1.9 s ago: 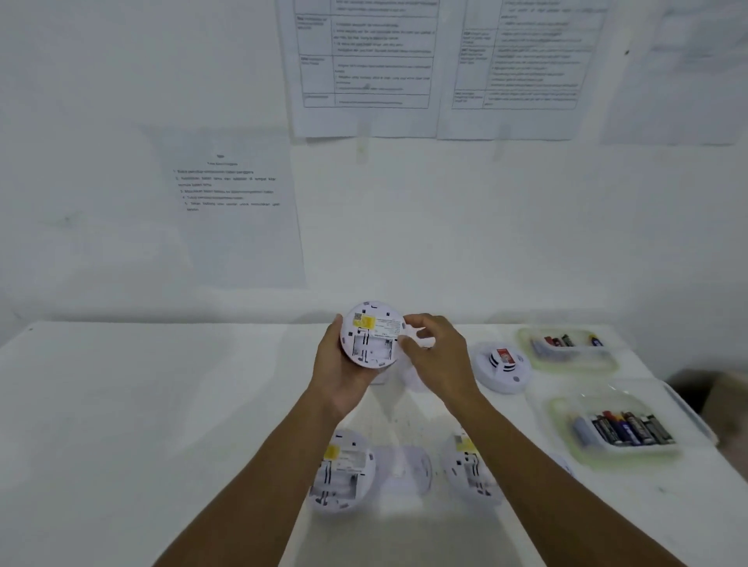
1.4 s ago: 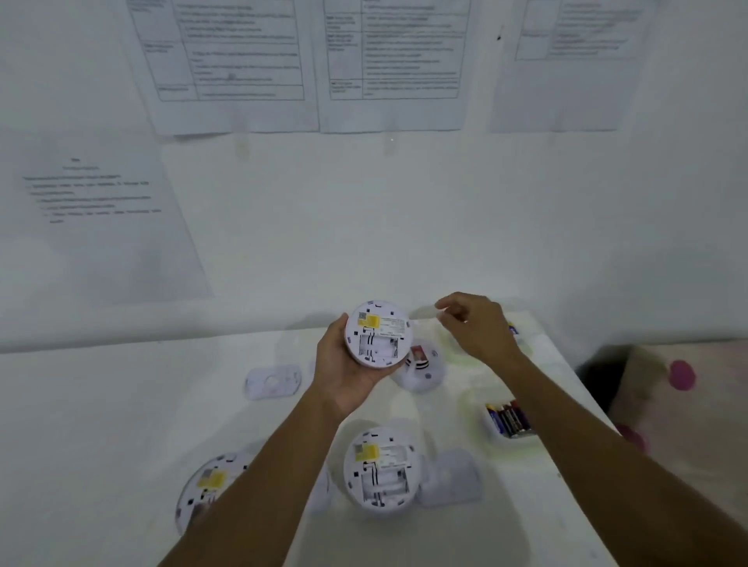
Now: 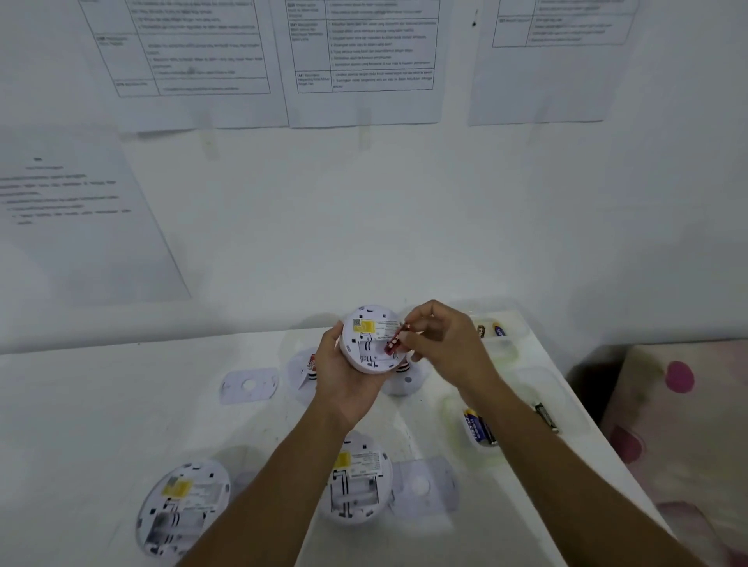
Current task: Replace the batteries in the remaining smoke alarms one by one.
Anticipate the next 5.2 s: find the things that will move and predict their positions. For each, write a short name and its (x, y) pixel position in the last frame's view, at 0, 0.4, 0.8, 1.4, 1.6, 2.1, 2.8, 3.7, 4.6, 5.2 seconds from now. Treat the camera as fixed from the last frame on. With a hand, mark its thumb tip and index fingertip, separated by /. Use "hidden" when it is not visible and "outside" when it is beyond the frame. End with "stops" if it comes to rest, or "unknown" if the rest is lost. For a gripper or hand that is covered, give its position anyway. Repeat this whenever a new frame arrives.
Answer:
white round smoke alarm: (374, 339) (366, 338) (359, 337) (377, 332) (377, 331) (376, 334) (370, 344) (338, 366) (169, 377) (154, 380)
white mounting plate: (250, 385) (250, 385) (250, 385) (250, 385) (250, 385) (250, 385) (250, 385) (250, 385) (233, 388) (227, 380)
red AA battery: (396, 339) (368, 355) (361, 355) (380, 350) (380, 349) (378, 351) (372, 365) (340, 388) (170, 397) (155, 399)
red AA battery: hidden (452, 335) (452, 335) (452, 335) (452, 335) (453, 330) (370, 354) (331, 381) (165, 387) (151, 388)
left hand: (352, 322)/(383, 314) (327, 322)/(368, 317) (323, 323)/(363, 317) (344, 314)/(380, 311) (345, 314)/(379, 311) (344, 317)/(377, 313) (338, 326)/(377, 320) (300, 350)/(335, 337) (127, 365)/(174, 350) (116, 367)/(159, 354)
right hand: (404, 338)/(408, 328) (386, 354)/(389, 352) (381, 373)/(376, 354) (463, 332)/(456, 323) (457, 332)/(449, 326) (453, 320)/(449, 318) (377, 354)/(377, 345) (328, 380)/(352, 341) (230, 407)/(233, 385) (236, 374)/(234, 351)

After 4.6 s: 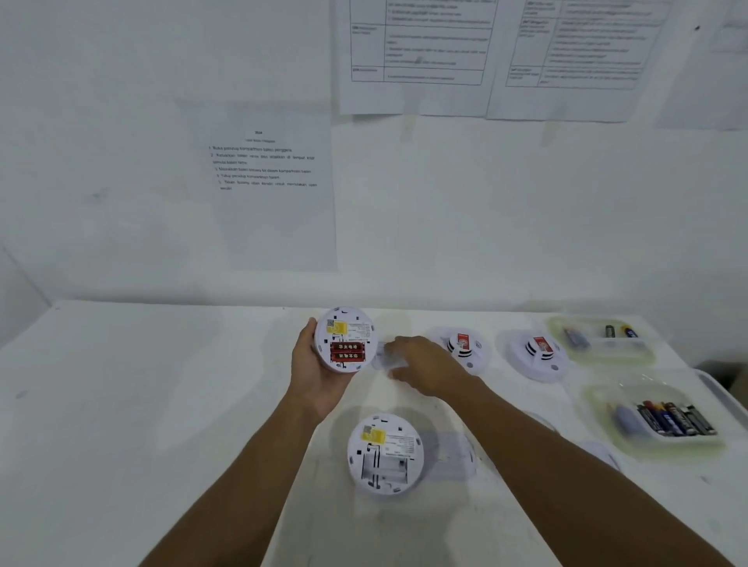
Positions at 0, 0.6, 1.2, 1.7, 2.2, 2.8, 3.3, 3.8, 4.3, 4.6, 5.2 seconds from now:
white round smoke alarm: (346, 339) (331, 340) (354, 338) (359, 339) (362, 339) (360, 341) (373, 355) (372, 355) (372, 347) stops
white mounting plate: (390, 357) (393, 348) (362, 336) (368, 340) (370, 339) (369, 343) hidden hidden hidden hidden hidden
red AA battery: (347, 357) (332, 357) (346, 356) hidden hidden hidden hidden hidden hidden hidden hidden
red AA battery: (347, 347) (332, 347) hidden hidden hidden hidden hidden hidden hidden hidden hidden
left hand: (317, 323)/(347, 316) (303, 324)/(332, 318) (326, 321)/(363, 316) (331, 326)/(366, 323) (338, 326)/(368, 320) (320, 312)/(364, 310) (374, 386)/(357, 336) (363, 380)/(355, 337) (367, 369)/(357, 331) (353, 383)/(345, 358) (370, 430)/(371, 420)
right hand: (391, 373)/(386, 354) (401, 343)/(397, 323) (360, 338)/(365, 324) (349, 353)/(365, 322) (356, 344)/(369, 320) (372, 311)/(373, 329) (389, 363)/(388, 342) (382, 380)/(388, 347) (380, 372)/(388, 340) (396, 380)/(405, 348) (405, 436)/(402, 417)

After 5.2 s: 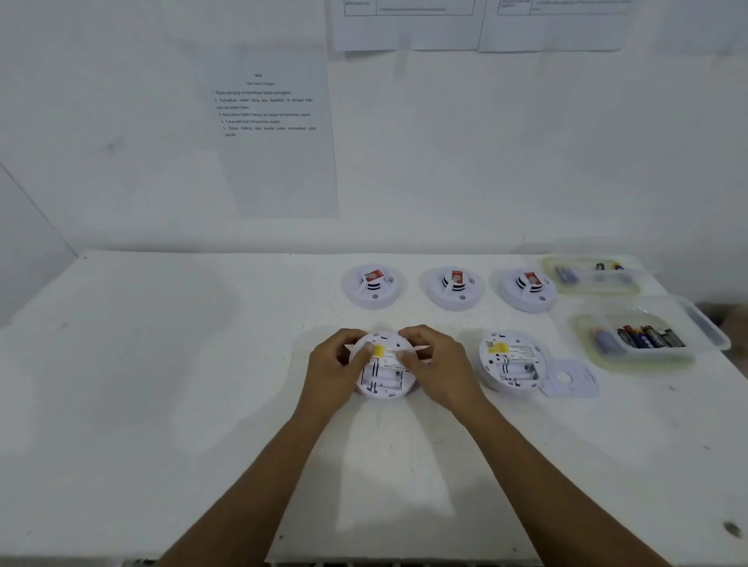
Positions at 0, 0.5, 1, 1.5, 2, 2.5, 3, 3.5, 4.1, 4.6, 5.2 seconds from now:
white round smoke alarm: (385, 365) (414, 328) (507, 281) (532, 268) (533, 264) (520, 258) (499, 254) (502, 255) (510, 261) (512, 259) (491, 266)
blue and yellow AA battery: hidden hidden hidden (572, 268) (581, 255) (547, 264) (512, 268) (506, 271) (516, 275) (517, 274) (492, 286)
blue and yellow AA battery: hidden hidden hidden hidden hidden hidden hidden hidden (573, 266) (584, 261) (510, 268)
left hand: (369, 345)/(370, 337) (392, 299)/(423, 299) (488, 251)/(516, 253) (512, 241)/(539, 241) (509, 238)/(541, 238) (500, 238)/(524, 237) (476, 232)/(501, 234) (477, 236)/(504, 234) (487, 240)/(516, 238) (489, 239)/(518, 236) (465, 246)/(500, 245)
right hand: (400, 350)/(397, 335) (433, 309)/(433, 294) (563, 251)/(559, 254) (575, 269)/(569, 260) (584, 252)/(585, 248) (556, 260)/(563, 259) (536, 277)/(524, 263) (592, 249)/(579, 245) (567, 261)/(567, 266) (582, 253)/(575, 249) (522, 266)/(517, 264)

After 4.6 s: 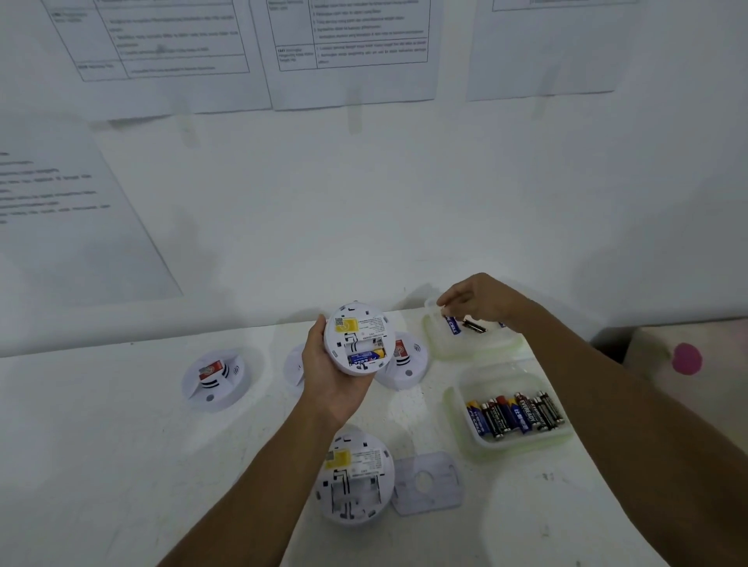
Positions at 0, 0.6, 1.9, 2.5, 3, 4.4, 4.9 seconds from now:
white round smoke alarm: (359, 338) (327, 353) (178, 442) (162, 446) (204, 446) (207, 445) (195, 440)
white mounting plate: (234, 530) (234, 530) (177, 549) (164, 532) (35, 553) (75, 525) (102, 492)
blue and yellow AA battery: (366, 355) (327, 381) (167, 477) (151, 480) (176, 484) hidden hidden
blue and yellow AA battery: (451, 323) (321, 372) (166, 463) (150, 466) (174, 471) hidden hidden
left hand: (328, 317)/(364, 309) (289, 337)/(333, 328) (118, 433)/(168, 415) (110, 434)/(146, 424) (150, 432)/(200, 411) (152, 435)/(206, 417) (135, 429)/(191, 406)
right hand: (447, 314)/(442, 309) (336, 368)/(328, 367) (226, 523)/(231, 463) (231, 477)/(235, 465) (172, 459)/(174, 450) (144, 477)/(194, 442) (204, 447)/(193, 442)

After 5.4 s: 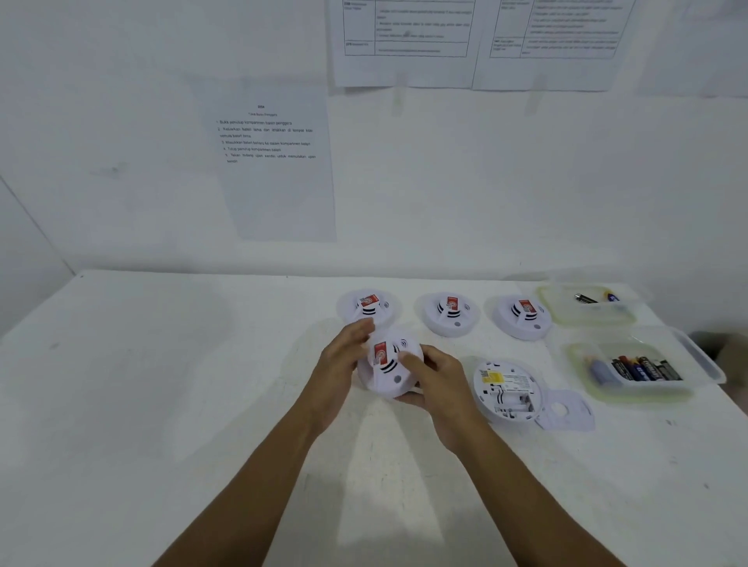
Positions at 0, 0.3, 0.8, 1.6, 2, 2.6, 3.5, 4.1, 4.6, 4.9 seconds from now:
white round smoke alarm: (389, 364) (391, 383) (387, 388) stops
white round smoke alarm: (507, 390) (507, 390) (507, 390) (511, 393) (518, 387) (568, 341) (540, 297) (534, 294) (530, 296) (545, 289)
black AA battery: (586, 299) (586, 299) (586, 299) (586, 299) (586, 299) (587, 291) (588, 277) (536, 309) stops
left hand: (372, 342)/(378, 324) (389, 416)/(375, 354) (389, 420)/(373, 359) (489, 377)/(478, 357) (490, 350)/(499, 350) (525, 316)/(568, 320) (508, 279)/(532, 287) (499, 282)/(521, 278) (494, 284)/(516, 279) (509, 277)/(537, 268)
right hand: (399, 354)/(398, 347) (400, 384)/(407, 357) (389, 419)/(410, 363) (531, 385)/(527, 371) (535, 382)/(533, 361) (610, 300)/(604, 292) (587, 279)/(582, 270) (546, 305)/(552, 301) (554, 323)/(540, 308) (607, 275)/(602, 273)

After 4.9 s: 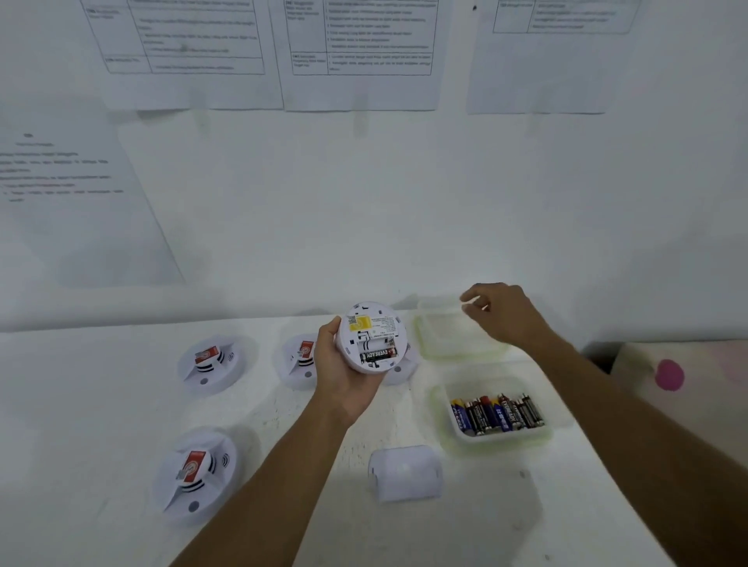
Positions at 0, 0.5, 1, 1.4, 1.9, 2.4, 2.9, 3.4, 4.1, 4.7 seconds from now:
white round smoke alarm: (372, 338) (377, 333) (366, 339) (365, 340) (333, 377) (326, 409) (317, 435) (312, 434) (309, 434) (325, 433)
white mounting plate: (406, 474) (406, 474) (406, 474) (406, 474) (406, 474) (406, 474) (399, 464) (386, 456) (367, 441) (339, 430)
black AA battery: (378, 354) (381, 351) (371, 356) (371, 359) (333, 401) (326, 435) (325, 454) (318, 453) (319, 454) hidden
blue and yellow AA battery: (486, 325) (486, 325) (451, 330) (393, 321) (325, 397) (327, 426) (317, 449) (312, 446) (311, 449) hidden
left hand: (348, 321)/(379, 309) (356, 315)/(385, 306) (343, 320)/(369, 311) (340, 322)/(366, 312) (307, 357)/(347, 354) (300, 388)/(334, 369) (288, 410)/(327, 396) (283, 412)/(321, 398) (281, 413)/(318, 399) (299, 415)/(344, 409)
right hand: (464, 306)/(461, 304) (483, 317)/(470, 306) (444, 332)/(443, 321) (398, 317)/(394, 307) (332, 398)/(320, 386) (305, 431)/(365, 374) (386, 497)/(390, 465) (367, 488)/(382, 453) (361, 443)/(364, 425) (304, 463)/(330, 421)

